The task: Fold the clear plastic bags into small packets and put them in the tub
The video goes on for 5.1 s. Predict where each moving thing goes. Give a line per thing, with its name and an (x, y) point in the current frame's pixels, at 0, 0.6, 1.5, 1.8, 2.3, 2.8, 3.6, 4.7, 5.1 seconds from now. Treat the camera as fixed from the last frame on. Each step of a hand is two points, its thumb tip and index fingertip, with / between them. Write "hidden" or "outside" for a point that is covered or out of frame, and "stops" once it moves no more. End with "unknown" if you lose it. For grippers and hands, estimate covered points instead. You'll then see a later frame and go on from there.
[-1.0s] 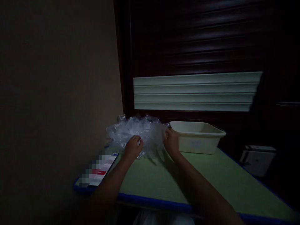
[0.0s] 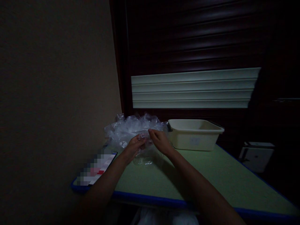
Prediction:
clear plastic bag: (145, 148) (148, 147) (143, 142) (143, 144) (151, 143) (159, 141) (153, 161) (183, 154) (178, 175)
left hand: (146, 136)/(147, 135) (139, 132)/(140, 133) (135, 131)/(135, 132) (138, 132)/(138, 133) (144, 137)/(144, 138) (147, 141)/(148, 146) (146, 139)/(147, 140) (166, 134)/(165, 135) (159, 150)/(158, 151)
right hand: (145, 133)/(146, 130) (155, 127)/(156, 124) (146, 144)/(147, 126) (148, 135)/(148, 129) (161, 124)/(162, 120) (174, 116)/(172, 115) (157, 130)/(156, 129) (189, 124)/(194, 128) (176, 147)/(176, 145)

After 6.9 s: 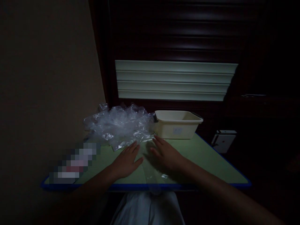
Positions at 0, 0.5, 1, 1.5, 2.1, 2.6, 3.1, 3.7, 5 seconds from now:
clear plastic bag: (160, 164) (163, 163) (162, 164) (162, 163) (163, 159) (165, 160) (165, 160) (164, 159) (160, 161)
right hand: (151, 150)/(151, 141) (157, 171)/(158, 155) (169, 163)/(166, 149) (162, 154)/(160, 147) (162, 152)/(160, 141) (162, 203)/(152, 173) (161, 190)/(151, 171) (163, 204)/(150, 176) (157, 181)/(153, 178)

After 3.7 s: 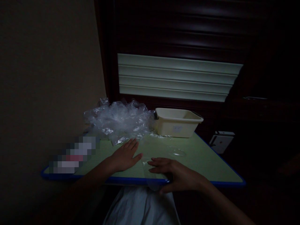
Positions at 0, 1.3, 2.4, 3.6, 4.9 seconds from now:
clear plastic bag: (162, 156) (158, 157) (157, 157) stops
left hand: (141, 157)/(141, 146) (144, 178)/(149, 163) (144, 181)/(147, 169) (144, 181)/(148, 173) (144, 180)/(148, 162)
right hand: (159, 198)/(148, 171) (154, 177)/(151, 174) (156, 161)/(157, 167) (159, 168)/(150, 162) (164, 173)/(159, 160)

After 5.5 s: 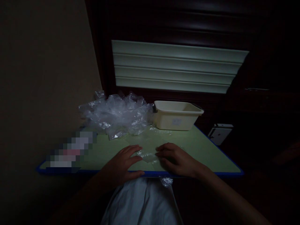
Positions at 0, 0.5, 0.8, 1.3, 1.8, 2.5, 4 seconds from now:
left hand: (142, 172)/(143, 161) (143, 174)/(145, 163) (143, 173)/(145, 161) (144, 174)/(145, 160) (148, 177)/(149, 163) (149, 177)/(149, 166) (148, 177)/(149, 170)
right hand: (163, 160)/(155, 157) (163, 157)/(155, 150) (166, 159)/(157, 157) (165, 159)/(156, 158) (165, 159)/(157, 156) (167, 164)/(157, 162) (155, 154)/(151, 154)

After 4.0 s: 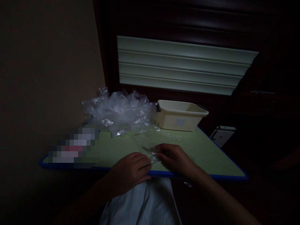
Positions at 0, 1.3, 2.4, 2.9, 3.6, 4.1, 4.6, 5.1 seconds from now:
left hand: (151, 176)/(151, 169) (152, 178)/(153, 166) (156, 174)/(156, 168) (158, 174)/(155, 168) (153, 172)/(155, 166) (151, 169)/(152, 167) (162, 164)/(160, 161) (165, 167)/(162, 164)
right hand: (158, 154)/(153, 153) (161, 162)/(158, 167) (148, 155)/(151, 154) (151, 150)/(156, 150) (158, 147)/(155, 146) (158, 152)/(154, 154) (159, 149)/(155, 149) (179, 159)/(172, 158)

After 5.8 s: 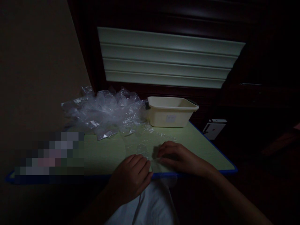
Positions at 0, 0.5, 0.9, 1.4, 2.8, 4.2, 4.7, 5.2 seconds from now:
clear plastic bag: (149, 150) (148, 149) (148, 149) (147, 149) (143, 151) (142, 152) (141, 151) (138, 150)
left hand: (152, 172)/(151, 166) (152, 172)/(151, 166) (152, 171)/(151, 166) (152, 171)/(152, 165) (133, 174)/(139, 169) (151, 174)/(151, 169) stops
right hand: (160, 160)/(156, 162) (153, 154)/(151, 148) (151, 154)/(149, 150) (156, 156)/(146, 156) (167, 154)/(160, 153) (166, 164)/(161, 163) (162, 160)/(158, 161) (152, 150)/(151, 149)

